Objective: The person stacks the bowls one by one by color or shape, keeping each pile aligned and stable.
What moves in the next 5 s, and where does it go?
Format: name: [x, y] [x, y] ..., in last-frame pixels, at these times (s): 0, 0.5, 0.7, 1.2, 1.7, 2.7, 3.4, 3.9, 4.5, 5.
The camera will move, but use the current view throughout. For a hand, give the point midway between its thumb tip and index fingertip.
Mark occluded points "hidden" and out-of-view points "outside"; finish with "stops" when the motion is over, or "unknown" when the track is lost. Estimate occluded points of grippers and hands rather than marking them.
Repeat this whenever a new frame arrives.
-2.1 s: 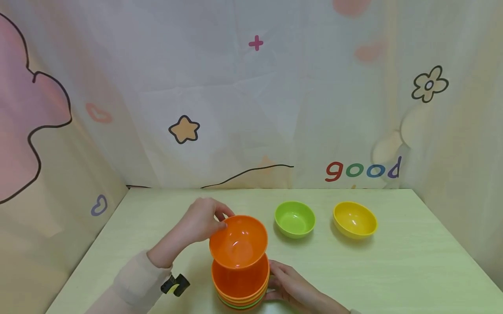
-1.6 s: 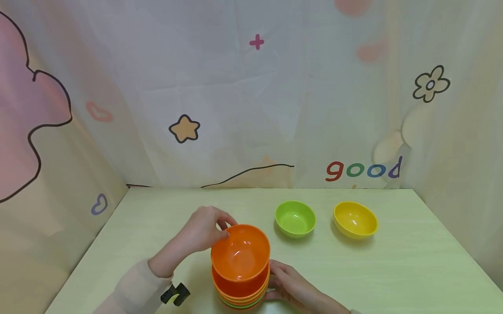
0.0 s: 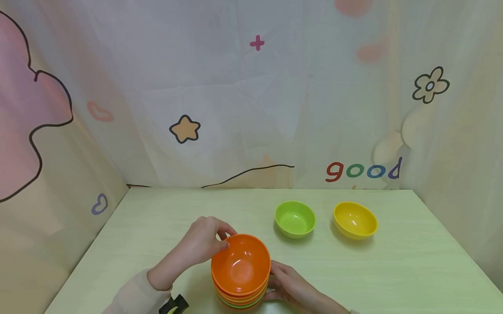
left hand: [235, 236] [234, 236] [234, 236] [235, 234] [235, 234] [235, 235] [235, 235] [233, 233] [224, 236] [222, 242]

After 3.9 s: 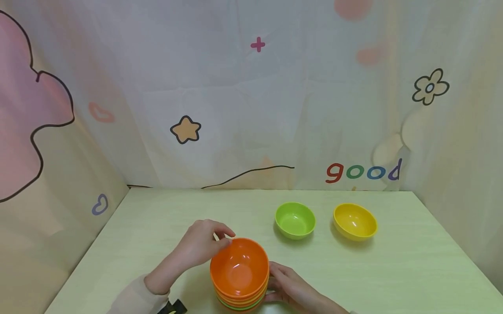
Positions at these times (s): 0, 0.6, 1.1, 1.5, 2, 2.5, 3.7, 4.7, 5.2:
left hand: [234, 234] [224, 236] [222, 242] [222, 248] [224, 256] stops
right hand: [260, 257] [261, 257] [261, 257] [261, 257] [261, 257] [261, 257] [263, 251] [274, 232] [290, 218]

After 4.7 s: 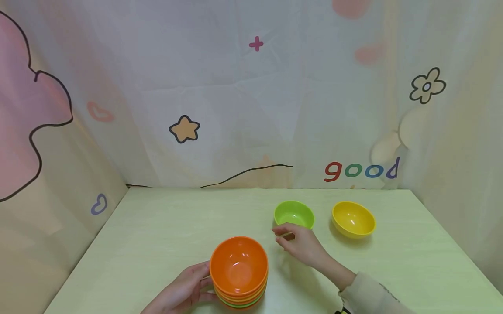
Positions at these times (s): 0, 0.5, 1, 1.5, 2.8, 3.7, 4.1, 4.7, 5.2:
right hand: [273, 231] [288, 216] [300, 206] [306, 206] stops

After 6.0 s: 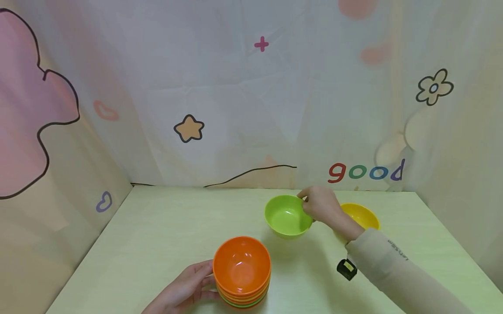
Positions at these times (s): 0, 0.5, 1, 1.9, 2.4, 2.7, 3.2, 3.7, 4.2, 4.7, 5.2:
green plastic bowl: [288, 216] [281, 217] [270, 222] [246, 245] [242, 254] [241, 257] [242, 261] stops
right hand: [300, 199] [292, 196] [281, 198] [259, 216] [255, 223] [254, 226] [253, 229] stops

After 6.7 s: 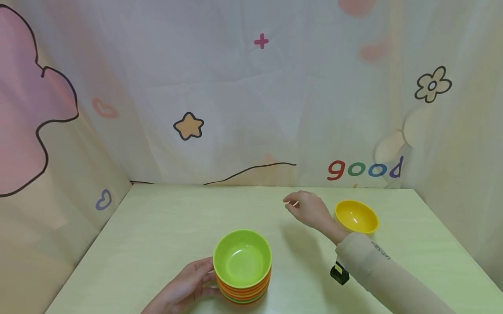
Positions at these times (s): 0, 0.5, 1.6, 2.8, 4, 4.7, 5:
right hand: [284, 202] [306, 193] [347, 197] [364, 207] stops

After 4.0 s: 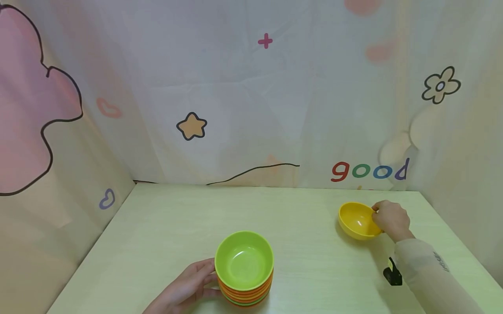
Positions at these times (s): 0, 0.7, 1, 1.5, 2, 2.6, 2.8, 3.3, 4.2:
yellow plastic bowl: [360, 221] [360, 221] [360, 223] [357, 225] [348, 228] [331, 231] [327, 232] [314, 226] [281, 218]
right hand: [369, 211] [369, 212] [369, 212] [365, 214] [355, 215] [336, 216] [331, 214] [319, 206] [289, 194]

